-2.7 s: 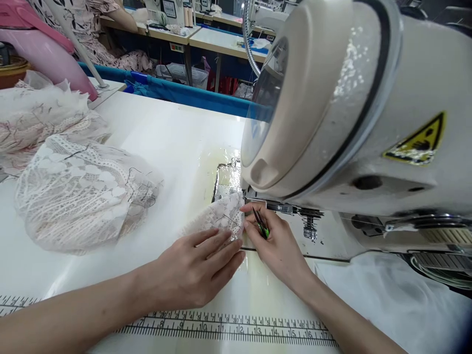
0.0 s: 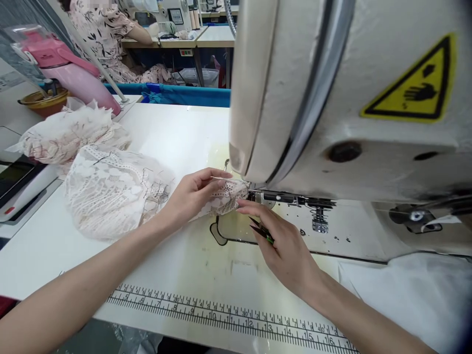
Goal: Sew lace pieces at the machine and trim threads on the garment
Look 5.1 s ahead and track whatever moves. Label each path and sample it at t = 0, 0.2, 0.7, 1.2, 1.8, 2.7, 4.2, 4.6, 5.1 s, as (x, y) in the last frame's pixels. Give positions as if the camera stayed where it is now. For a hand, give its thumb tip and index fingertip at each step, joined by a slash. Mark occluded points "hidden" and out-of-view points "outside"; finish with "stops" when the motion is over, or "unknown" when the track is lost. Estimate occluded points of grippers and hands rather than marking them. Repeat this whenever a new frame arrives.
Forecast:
green and black thread snips: (263, 232) (258, 235) (247, 240) (246, 239) (247, 240) (257, 218) (256, 205) (244, 224) (238, 225)
left hand: (226, 180)/(230, 182) (222, 179)/(229, 175) (218, 178)/(223, 175) (219, 178)/(221, 179) (220, 176)/(225, 174) (231, 207)/(238, 191) (224, 193)/(230, 184) (213, 185)/(225, 177) (211, 183)/(224, 182)
right hand: (262, 235)/(238, 214) (263, 238)/(235, 215) (261, 239)/(233, 222) (262, 238)/(234, 221) (261, 239)/(233, 221) (244, 214)/(235, 198) (241, 197)/(240, 208) (250, 224)/(227, 198) (255, 227)/(228, 201)

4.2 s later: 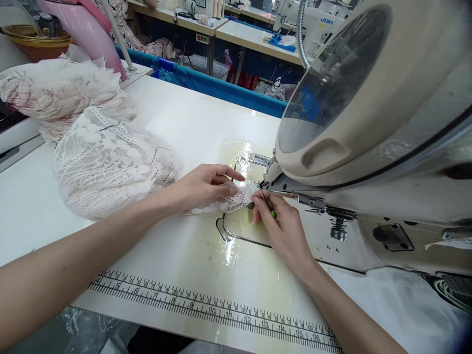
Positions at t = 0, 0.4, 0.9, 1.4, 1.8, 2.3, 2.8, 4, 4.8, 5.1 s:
small white lace piece: (235, 199) (230, 193) (234, 192) (235, 192) (240, 191) (252, 194) (251, 191) (240, 199) outside outside
green and black thread snips: (269, 206) (253, 223) (243, 223) (241, 223) (239, 223) (239, 222) (238, 221) hidden outside outside
left hand: (240, 189)/(244, 182) (227, 180)/(239, 173) (224, 177)/(236, 179) (223, 176)/(233, 179) (237, 181)/(236, 176) (248, 189)/(254, 187) (253, 189)/(247, 192) (232, 213)/(226, 220) unknown
right hand: (257, 197)/(251, 207) (257, 224)/(239, 194) (259, 227)/(235, 198) (256, 226)/(235, 199) (256, 225)/(236, 202) (260, 223)/(238, 206) (255, 223)/(237, 209) (279, 234)/(254, 214) outside outside

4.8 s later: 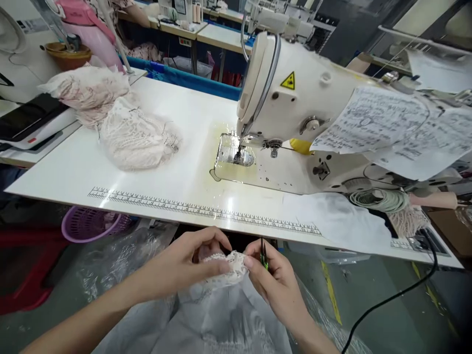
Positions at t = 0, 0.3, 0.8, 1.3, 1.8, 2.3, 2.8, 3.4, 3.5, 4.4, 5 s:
small white lace piece: (230, 268) (229, 273) (229, 269) (223, 267) (220, 267) (218, 267) (216, 266) (226, 261) (227, 258) (219, 280) (223, 269)
green and black thread snips: (263, 257) (253, 270) (260, 259) (254, 261) (253, 260) (253, 262) (252, 263) (255, 273) (254, 276) (255, 274) (256, 281)
left hand: (234, 264)/(226, 259) (230, 256)/(219, 270) (228, 263)/(216, 270) (224, 254)/(217, 267) (222, 250)/(214, 264) (220, 247)/(213, 263) (216, 244)/(209, 262) (220, 257)/(225, 264) (217, 259)/(224, 266) (228, 257)/(226, 270) (222, 279)/(223, 286)
right hand: (246, 252)/(246, 261) (233, 270)/(232, 265) (246, 251)/(246, 267) (240, 254)/(234, 265) (240, 255)/(233, 266) (238, 255)/(233, 265) (235, 257)/(231, 259) (235, 263)/(236, 262) (235, 265)/(237, 268) (236, 266)/(234, 250) (241, 277)/(231, 269)

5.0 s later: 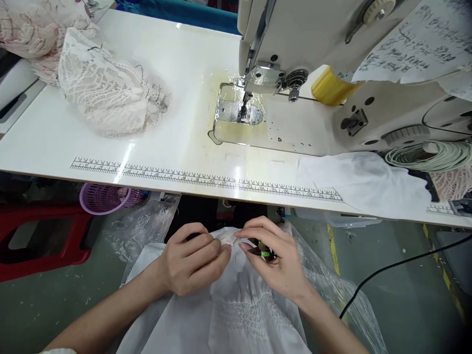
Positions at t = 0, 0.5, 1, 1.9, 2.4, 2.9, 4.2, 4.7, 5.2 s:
small white lace piece: (227, 239) (228, 241) (229, 237) (227, 246) (225, 244) (223, 248) (222, 251) (222, 251) (226, 251)
green and black thread snips: (264, 251) (264, 248) (263, 241) (252, 221) (257, 231) (252, 244) (247, 242) (248, 243) (256, 248)
left hand: (226, 249)/(228, 255) (227, 249)/(229, 255) (222, 240)/(230, 244) (232, 236)/(229, 243) (228, 231)/(228, 243) (230, 231)/(229, 245) (231, 234)/(226, 248) (232, 233)/(227, 246) (233, 235)/(230, 247)
right hand: (247, 245)/(236, 239) (239, 244)/(237, 249) (238, 239)/(238, 241) (230, 218)/(233, 225) (243, 229)/(237, 211) (239, 244)/(234, 228) (240, 244)/(238, 227) (241, 245)/(237, 227) (236, 241)/(240, 245)

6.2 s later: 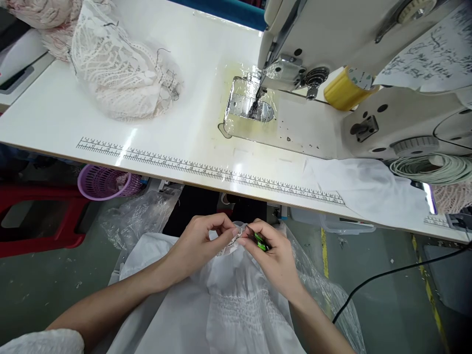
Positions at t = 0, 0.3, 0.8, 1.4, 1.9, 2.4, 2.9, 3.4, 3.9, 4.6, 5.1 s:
small white lace piece: (232, 242) (235, 241) (237, 239) (237, 240) (232, 240) (232, 250) (225, 233) (233, 245) (244, 227) (249, 235) (245, 242)
green and black thread snips: (260, 241) (266, 239) (265, 237) (264, 236) (256, 241) (267, 243) (270, 242) (279, 230) (328, 234) (345, 242) (299, 251)
left hand: (239, 228)/(235, 241) (240, 229)/(240, 231) (246, 236)/(243, 239) (239, 233)/(238, 241) (236, 233)/(234, 241) (233, 239)/(229, 245) (225, 233)/(236, 227) (240, 240)/(228, 248) (227, 232)/(225, 242) (246, 233)/(237, 246) (260, 246)/(257, 255)
right hand: (240, 235)/(245, 242) (247, 230)/(252, 237) (247, 231)/(250, 236) (245, 234)/(241, 227) (264, 237)/(249, 231) (257, 237)/(258, 243) (260, 238)/(256, 242) (268, 218)/(268, 231) (309, 224)/(306, 230) (319, 229)/(317, 240) (306, 242)/(285, 238)

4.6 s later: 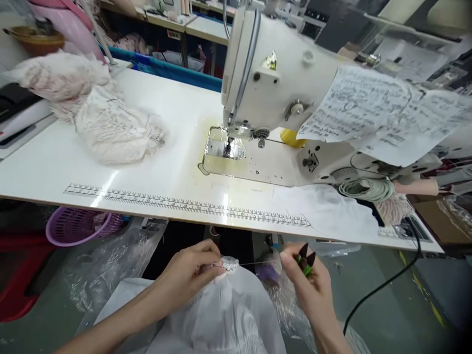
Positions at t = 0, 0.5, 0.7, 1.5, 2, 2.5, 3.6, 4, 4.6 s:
small white lace piece: (227, 265) (223, 274) (222, 267) (226, 275) (237, 274) (241, 287) (217, 280) (220, 275) (219, 301)
green and black thread snips: (305, 262) (273, 277) (273, 269) (260, 266) (328, 272) (309, 265) hidden hidden (301, 295)
left hand: (224, 264)/(216, 280) (237, 277)/(236, 287) (227, 264)/(225, 276) (219, 267)/(223, 269) (215, 271)/(204, 284) (217, 285)/(220, 302) (235, 291)/(243, 286) (223, 282)/(219, 276) (209, 293)/(201, 301)
right hand: (284, 252)/(285, 263) (279, 266)/(260, 265) (264, 260)/(255, 262) (248, 246)/(251, 274) (323, 252)/(328, 281) (303, 243)/(300, 273) unknown

